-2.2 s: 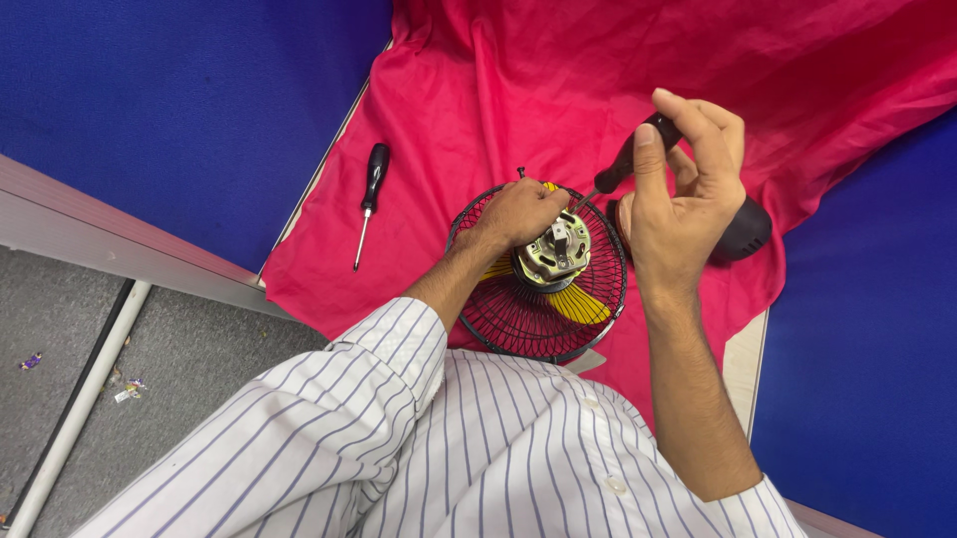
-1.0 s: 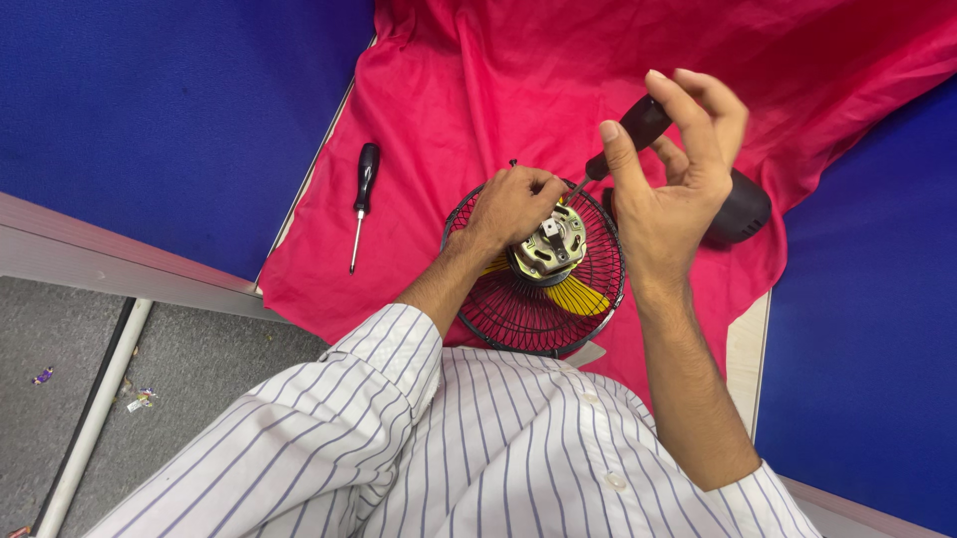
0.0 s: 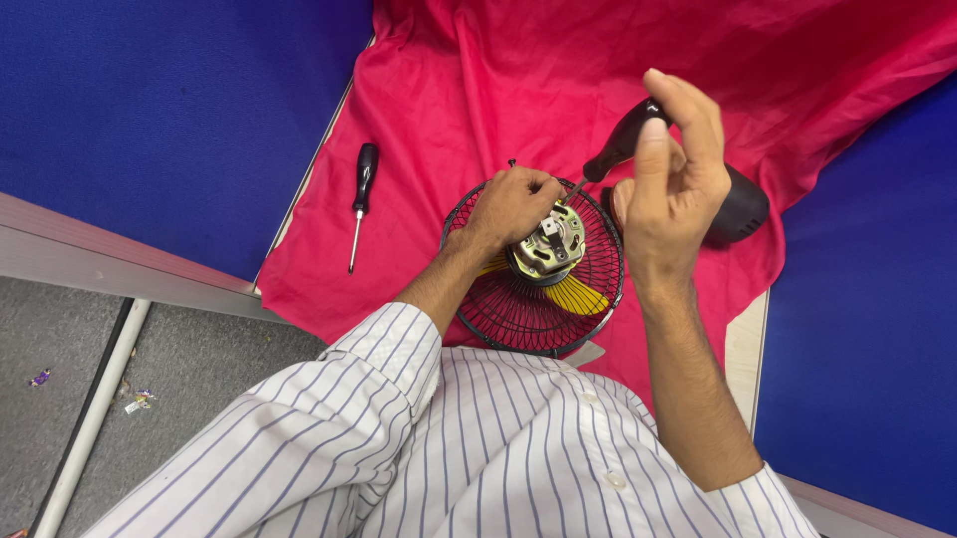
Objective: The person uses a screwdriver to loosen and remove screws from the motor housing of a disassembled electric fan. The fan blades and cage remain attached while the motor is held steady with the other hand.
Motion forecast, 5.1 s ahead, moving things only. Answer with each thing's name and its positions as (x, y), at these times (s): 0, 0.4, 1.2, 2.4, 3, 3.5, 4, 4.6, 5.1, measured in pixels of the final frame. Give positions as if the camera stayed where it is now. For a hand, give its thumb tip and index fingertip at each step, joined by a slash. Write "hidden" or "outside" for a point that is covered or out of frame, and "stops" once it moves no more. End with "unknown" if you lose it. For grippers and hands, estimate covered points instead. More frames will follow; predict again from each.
large dark-handled screwdriver: (615, 149) (611, 154) (610, 150) (607, 154) stops
right hand: (629, 123)/(641, 91) (627, 117)/(640, 86) (633, 126)/(654, 78) (619, 127)/(639, 95) (612, 124)/(629, 89) (605, 129)/(622, 97) (622, 129)/(640, 86) (607, 123)/(625, 94) (618, 126)/(628, 96)

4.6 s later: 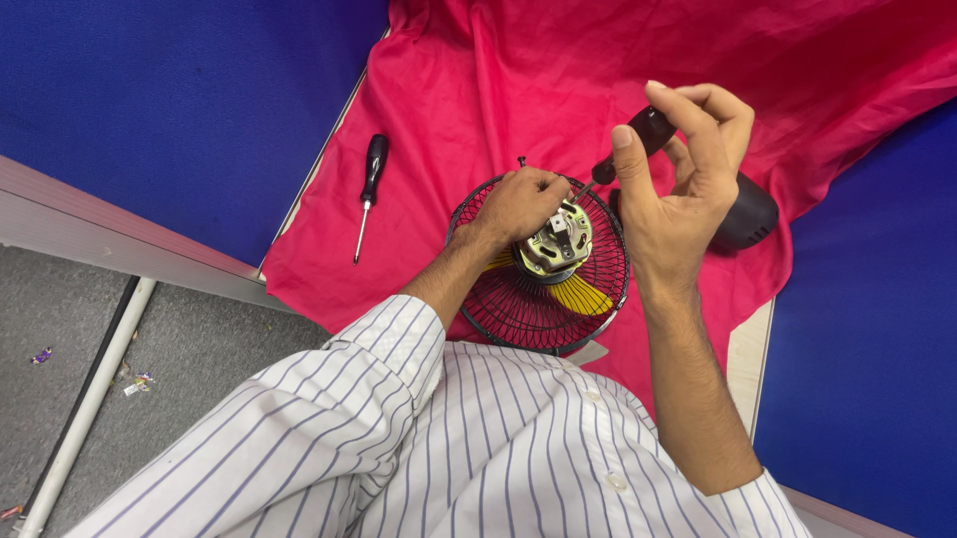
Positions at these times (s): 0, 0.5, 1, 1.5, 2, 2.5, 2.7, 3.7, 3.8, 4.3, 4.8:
large dark-handled screwdriver: (621, 155) (624, 150) (625, 155) (624, 150) (623, 152) (633, 160) (644, 166) (664, 169) stops
left hand: (561, 185)/(564, 198) (563, 183)/(564, 198) (562, 183)/(563, 199) (562, 184)/(563, 200) (563, 186)/(552, 210) (566, 187)/(550, 209) (570, 192)/(557, 211) (556, 215)/(568, 214) (550, 218)/(566, 213) (559, 220)/(575, 216) (563, 222)/(575, 220)
right hand: (632, 119)/(652, 89) (642, 123)/(654, 93) (645, 116)/(658, 88) (647, 126)/(678, 79) (646, 129)/(660, 91) (663, 134)/(675, 101) (685, 137)/(704, 98) (717, 142)/(747, 101) (714, 142)/(746, 99) (707, 142)/(734, 101) (712, 142)/(741, 102)

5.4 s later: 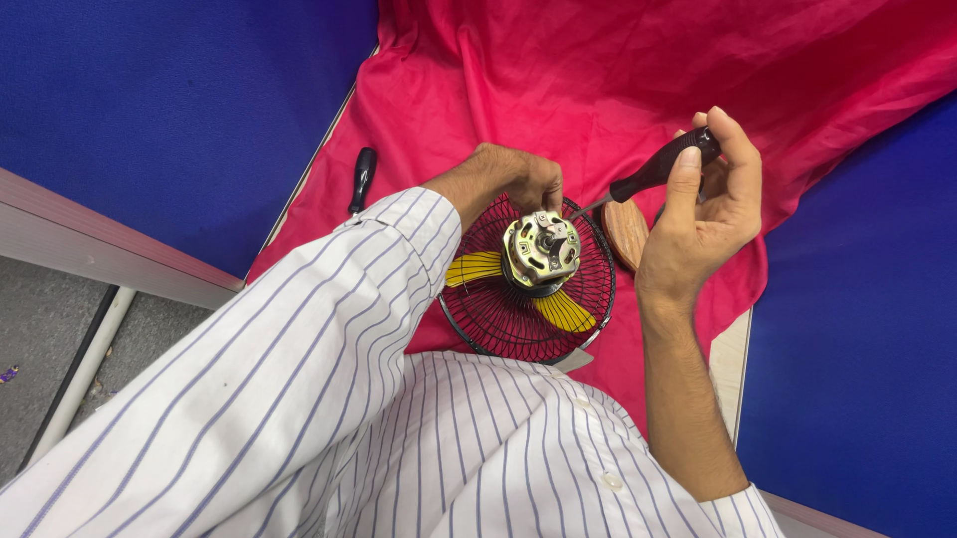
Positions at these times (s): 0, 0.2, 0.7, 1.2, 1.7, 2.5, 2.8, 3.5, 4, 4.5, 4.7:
large dark-handled screwdriver: (644, 176) (648, 179) (664, 185) (665, 206) (677, 206) (637, 194) (635, 195) (643, 192) (649, 203) (633, 199) (632, 197)
tiny metal nut: hidden hidden hidden hidden (554, 179) (449, 183) (448, 186) (445, 193) stops
left hand: (535, 231)/(546, 225) (538, 228)/(549, 223) (564, 197)/(555, 206) (579, 179)/(576, 185) (571, 180)/(568, 183) (464, 174)/(464, 179) (455, 189)/(451, 178) (447, 168)/(443, 161) (559, 200)/(566, 225) stops
right hand: (691, 151)/(716, 114) (692, 152)/(722, 117) (710, 156)/(752, 131) (731, 184)/(757, 178) (727, 184)/(761, 175) (669, 170)/(699, 155) (665, 172)/(693, 155) (675, 168)/(709, 152) (683, 183)/(729, 161) (655, 178)/(689, 164) (654, 179)/(688, 162)

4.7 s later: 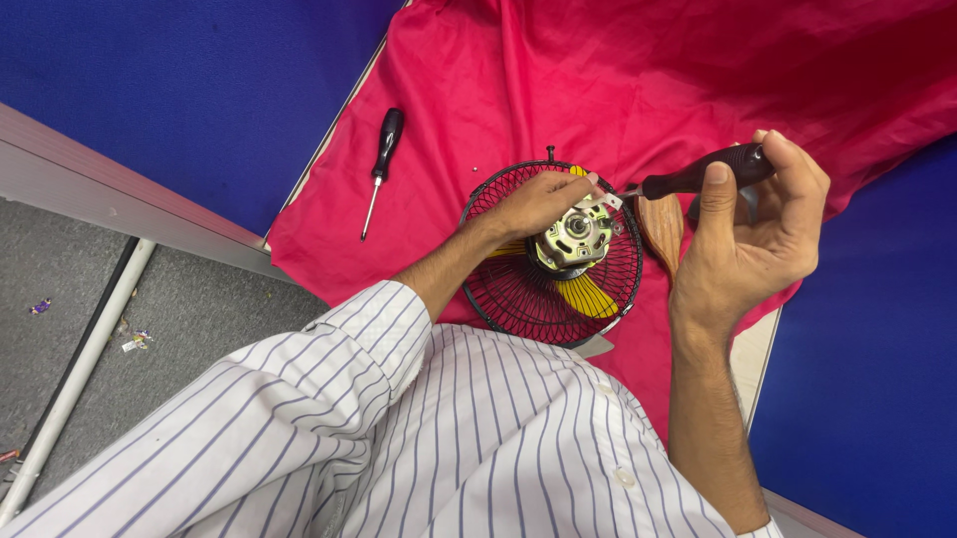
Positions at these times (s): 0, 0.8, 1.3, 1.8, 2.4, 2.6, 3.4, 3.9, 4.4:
large dark-handled screwdriver: (685, 179) (656, 153) (653, 138) (664, 138) (669, 132) (659, 137) (667, 143) (659, 134) (645, 139)
small metal bracket: (610, 200) (588, 214) (588, 214) (588, 214) (588, 214) (588, 214) (588, 214) (588, 214) hidden
left hand: (594, 181)/(602, 202) (587, 188)/(585, 213) (592, 184)/(589, 204) (592, 185)/(584, 204) (588, 184)/(584, 210) (590, 183)/(588, 203) (615, 190)/(617, 174) (619, 175)/(625, 156) (661, 174)/(658, 113)
right hand: (713, 161)/(756, 144) (674, 140)/(715, 91) (683, 107)/(711, 68) (691, 106)/(711, 68) (702, 91)/(719, 55) (698, 96)/(705, 61) (690, 101)/(704, 64) (695, 101)/(730, 55) (667, 100)/(695, 61)

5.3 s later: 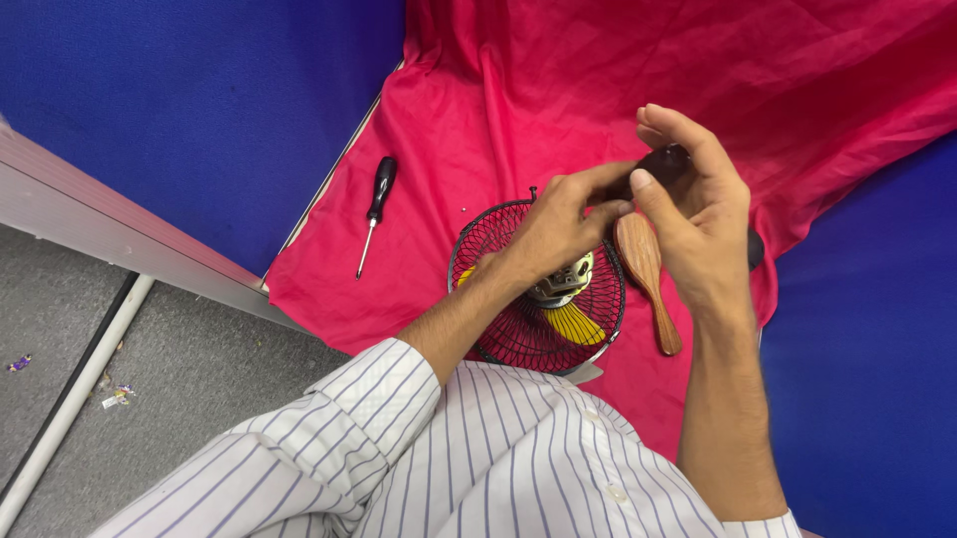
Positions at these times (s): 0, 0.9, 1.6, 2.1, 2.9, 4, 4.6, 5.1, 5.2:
left hand: (630, 205)/(646, 160) (633, 224)/(628, 181) (626, 209)/(626, 165) (632, 203)/(627, 173) (620, 208)/(627, 179) (620, 215)/(622, 175) (623, 211)/(624, 174) (627, 210)/(628, 166) (625, 215)/(625, 175)
right hand: (637, 177)/(656, 126) (624, 167)/(649, 128) (626, 169)/(653, 122) (621, 167)/(658, 113) (632, 190)/(658, 128) (631, 188)/(654, 136) (622, 183)/(651, 127) (618, 183)/(649, 127) (607, 185)/(643, 126)

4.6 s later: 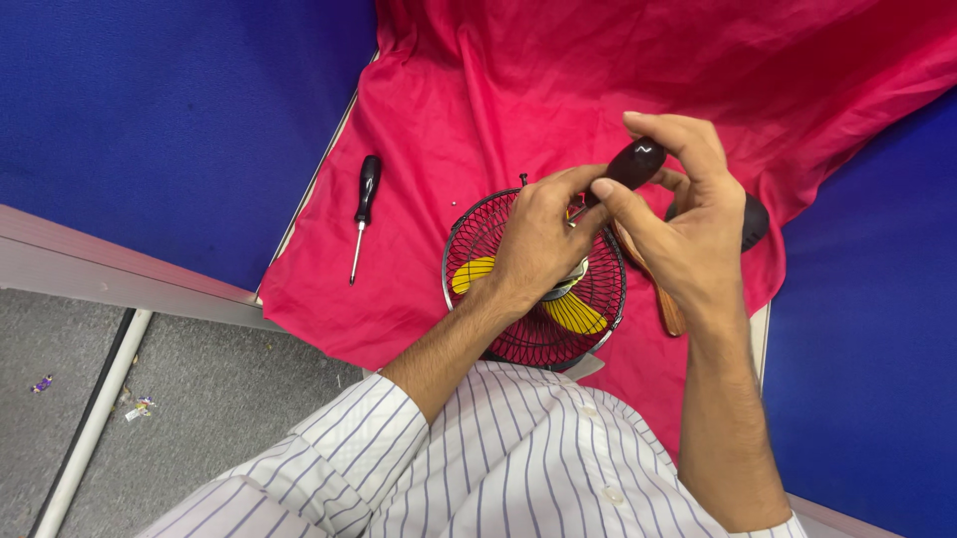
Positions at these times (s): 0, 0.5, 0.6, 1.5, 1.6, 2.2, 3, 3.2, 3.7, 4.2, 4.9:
left hand: (611, 205)/(609, 166) (614, 204)/(612, 157) (613, 209)/(610, 167) (601, 207)/(608, 164) (612, 209)/(612, 165) (609, 207)/(610, 161) (617, 208)/(617, 172) (603, 199)/(609, 148) (621, 207)/(621, 164) (608, 200)/(613, 140) (611, 196)/(622, 149)

